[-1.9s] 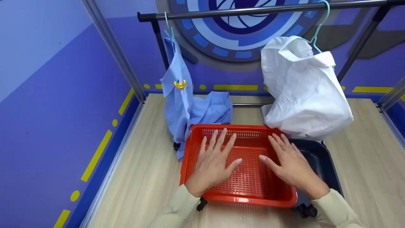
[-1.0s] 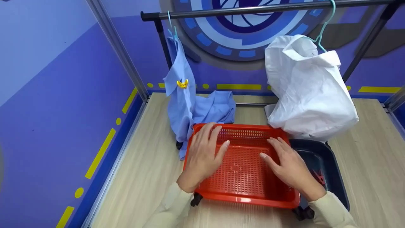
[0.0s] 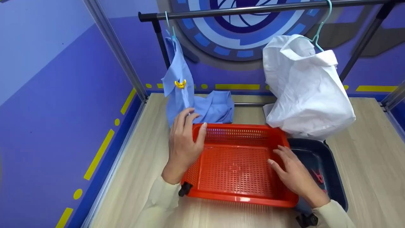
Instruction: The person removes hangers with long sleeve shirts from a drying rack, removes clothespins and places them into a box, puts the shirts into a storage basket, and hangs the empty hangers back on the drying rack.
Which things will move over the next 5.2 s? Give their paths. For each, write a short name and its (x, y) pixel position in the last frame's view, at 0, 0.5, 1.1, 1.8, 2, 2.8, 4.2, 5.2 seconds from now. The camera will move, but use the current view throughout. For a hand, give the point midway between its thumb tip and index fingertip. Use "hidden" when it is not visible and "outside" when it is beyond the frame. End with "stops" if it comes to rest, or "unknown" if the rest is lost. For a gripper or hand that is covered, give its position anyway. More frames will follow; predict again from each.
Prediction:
blue long sleeve shirt: (190, 102) (190, 102) (190, 102) (190, 102) (190, 102) (191, 96) (188, 91) (189, 86)
teal clothespin: (171, 34) (171, 34) (171, 34) (171, 34) (171, 34) (171, 34) (177, 34) (181, 24)
yellow clothespin: (180, 84) (180, 84) (180, 84) (180, 84) (180, 84) (180, 84) (167, 84) (165, 82)
left hand: (205, 122) (195, 113) (190, 105) (189, 101) (188, 99) (186, 95) (178, 93) (177, 92)
right hand: (272, 157) (281, 157) (286, 162) stops

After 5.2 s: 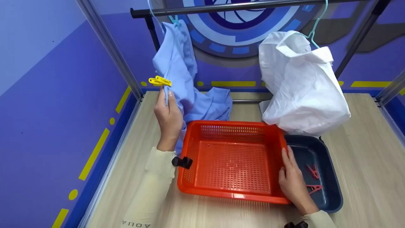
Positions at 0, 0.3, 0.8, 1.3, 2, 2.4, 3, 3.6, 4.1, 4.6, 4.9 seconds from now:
blue long sleeve shirt: (184, 85) (185, 85) (187, 88) (191, 91) (199, 96) (203, 98) (206, 104) (209, 117) (211, 120) (211, 124) (212, 125)
light blue hanger: (165, 35) (167, 36) (172, 41) (180, 47) (194, 61) (206, 71) (212, 83) (223, 102) (227, 111) (229, 118) (230, 121)
teal clothespin: (175, 21) (179, 20) (183, 22) (194, 29) (210, 46) (223, 57) (232, 71) (248, 92) (253, 102) (257, 112) (258, 115)
yellow clothespin: (159, 81) (162, 84) (165, 89) (171, 97) (180, 110) (183, 115) (184, 122) (190, 131) (189, 136) (187, 141) (185, 142)
left hand: (172, 90) (173, 92) (178, 99) (183, 107) (189, 117) (191, 124) (193, 136) (194, 147) (191, 153) (185, 159) (184, 160)

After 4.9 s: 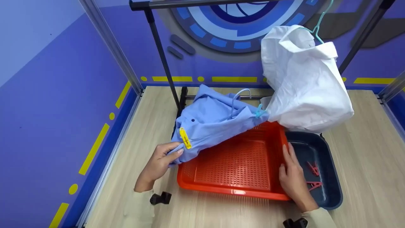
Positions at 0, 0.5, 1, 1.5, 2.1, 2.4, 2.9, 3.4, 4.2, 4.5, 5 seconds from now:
blue long sleeve shirt: (213, 122) (215, 124) (219, 129) stops
light blue hanger: (231, 118) (233, 125) (238, 134) (240, 141) (241, 142) (241, 144) (240, 147) stops
teal clothespin: (260, 111) (264, 121) (268, 136) (268, 145) (265, 146) (266, 147) (267, 149) stops
yellow clothespin: (185, 138) (185, 142) (191, 146) (195, 150) (197, 150) (196, 151) stops
left hand: (184, 156) (180, 159) (186, 163) (187, 166) (189, 166) stops
right hand: (284, 156) (284, 157) (284, 156) (283, 156) (283, 156) (281, 155) (279, 154) (276, 152) (274, 153) (274, 154) (274, 156)

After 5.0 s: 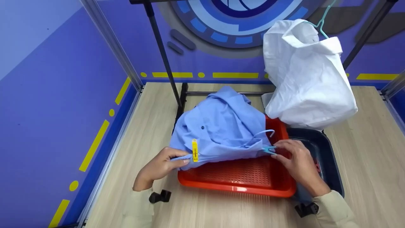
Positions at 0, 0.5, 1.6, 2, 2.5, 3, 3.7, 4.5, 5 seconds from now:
teal clothespin: (269, 149) (268, 150) (269, 150) (271, 149) (276, 147) (282, 146) (290, 146) (298, 148) (302, 150)
right hand: (276, 153) (277, 154) (279, 156) (280, 154) (283, 153) (288, 152) (297, 152) (304, 154) (308, 154)

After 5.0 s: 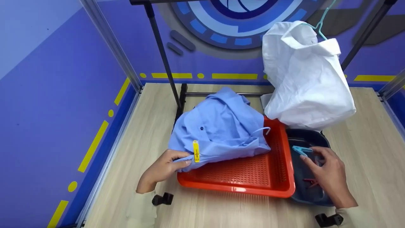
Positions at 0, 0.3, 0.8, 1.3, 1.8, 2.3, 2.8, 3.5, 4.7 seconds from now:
teal clothespin: (301, 150) (303, 152) (306, 153) (308, 158) (301, 168) (298, 175) (297, 178) (296, 182) (296, 182)
left hand: (191, 167) (191, 167) (191, 168) (191, 168) (191, 168) (190, 168) (190, 168) (190, 165) (200, 165)
right hand: (307, 155) (308, 156) (309, 153) (305, 157) (300, 168) (299, 176) (298, 179) (298, 172) (287, 158)

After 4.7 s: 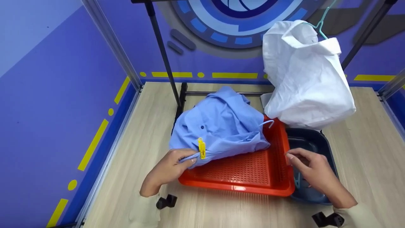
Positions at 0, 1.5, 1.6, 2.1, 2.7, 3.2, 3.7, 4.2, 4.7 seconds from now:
light blue hanger: (242, 139) (245, 140) (245, 141) (247, 140) (250, 140) (251, 141) (251, 141) (250, 140) (248, 138)
yellow clothespin: (202, 149) (206, 151) (206, 152) (206, 153) stops
right hand: (287, 157) (247, 158) (246, 158) (235, 157) (215, 158) (206, 159) (209, 159) (211, 161) (212, 160)

